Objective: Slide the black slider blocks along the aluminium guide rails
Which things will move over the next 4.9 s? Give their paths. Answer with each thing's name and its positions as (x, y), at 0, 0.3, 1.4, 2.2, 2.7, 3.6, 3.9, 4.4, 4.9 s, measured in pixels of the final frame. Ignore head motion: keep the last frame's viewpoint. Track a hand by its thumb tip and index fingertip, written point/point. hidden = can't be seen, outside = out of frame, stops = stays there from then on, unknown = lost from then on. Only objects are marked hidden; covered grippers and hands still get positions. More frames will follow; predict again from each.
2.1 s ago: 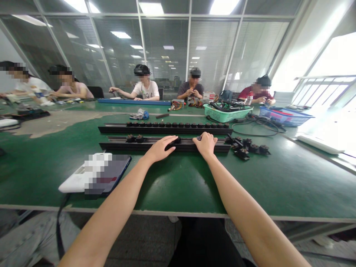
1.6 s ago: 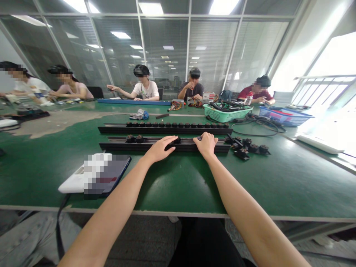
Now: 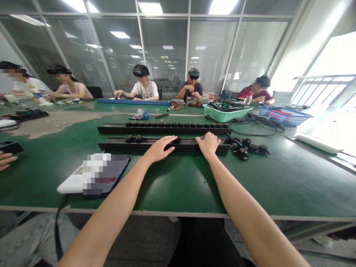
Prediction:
black slider block: (204, 138) (204, 138) (205, 139) (209, 139) (211, 139) (214, 139) stops
right hand: (199, 138)/(203, 138) (200, 138)/(203, 138) (200, 140)/(204, 139) (203, 139)/(209, 140) (205, 138)/(211, 141) (208, 139)/(213, 140) stops

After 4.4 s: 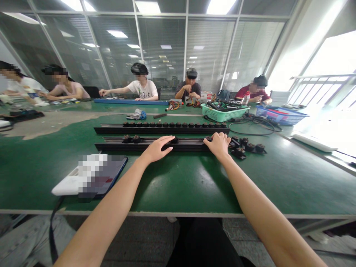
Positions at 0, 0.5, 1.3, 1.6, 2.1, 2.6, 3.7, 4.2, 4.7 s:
black slider block: (211, 139) (212, 139) (213, 139) (215, 138) (216, 138) (217, 138) (220, 138) stops
right hand: (206, 139)/(212, 139) (207, 139)/(212, 139) (208, 139)/(214, 139) (210, 139)/(215, 139) (211, 139)/(217, 139) (212, 139)/(218, 139) (215, 139)/(221, 139) (216, 139)/(223, 139) (216, 140)/(225, 139)

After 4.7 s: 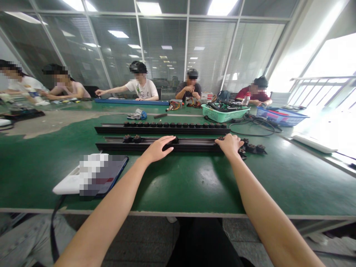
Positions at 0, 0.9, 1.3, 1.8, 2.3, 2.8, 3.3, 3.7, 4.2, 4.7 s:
left hand: (174, 148)/(176, 138) (173, 148)/(176, 138) (173, 148)/(176, 138) (173, 148)/(176, 138) (174, 149)/(177, 138) (174, 149)/(176, 138) (174, 148)/(176, 138) (173, 147)/(176, 138) (143, 137)/(137, 131) (148, 138)/(142, 136)
right hand: (217, 140)/(225, 140) (220, 140)/(227, 142) (223, 140)/(230, 142) (224, 140)/(231, 141) (228, 141)/(237, 140) (232, 143)/(236, 141) (234, 143)/(232, 141) (215, 137)/(211, 133) (176, 153)/(176, 142) (176, 153)/(175, 140)

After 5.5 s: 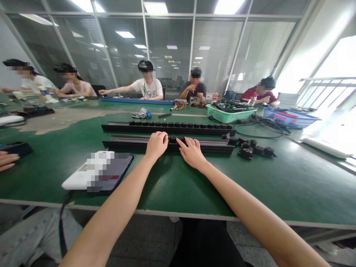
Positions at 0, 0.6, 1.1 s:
left hand: (166, 137)/(168, 137) (174, 141)/(176, 135) (175, 142)/(179, 137)
right hand: (181, 148)/(177, 139) (182, 147)/(179, 139) (182, 141)/(183, 134)

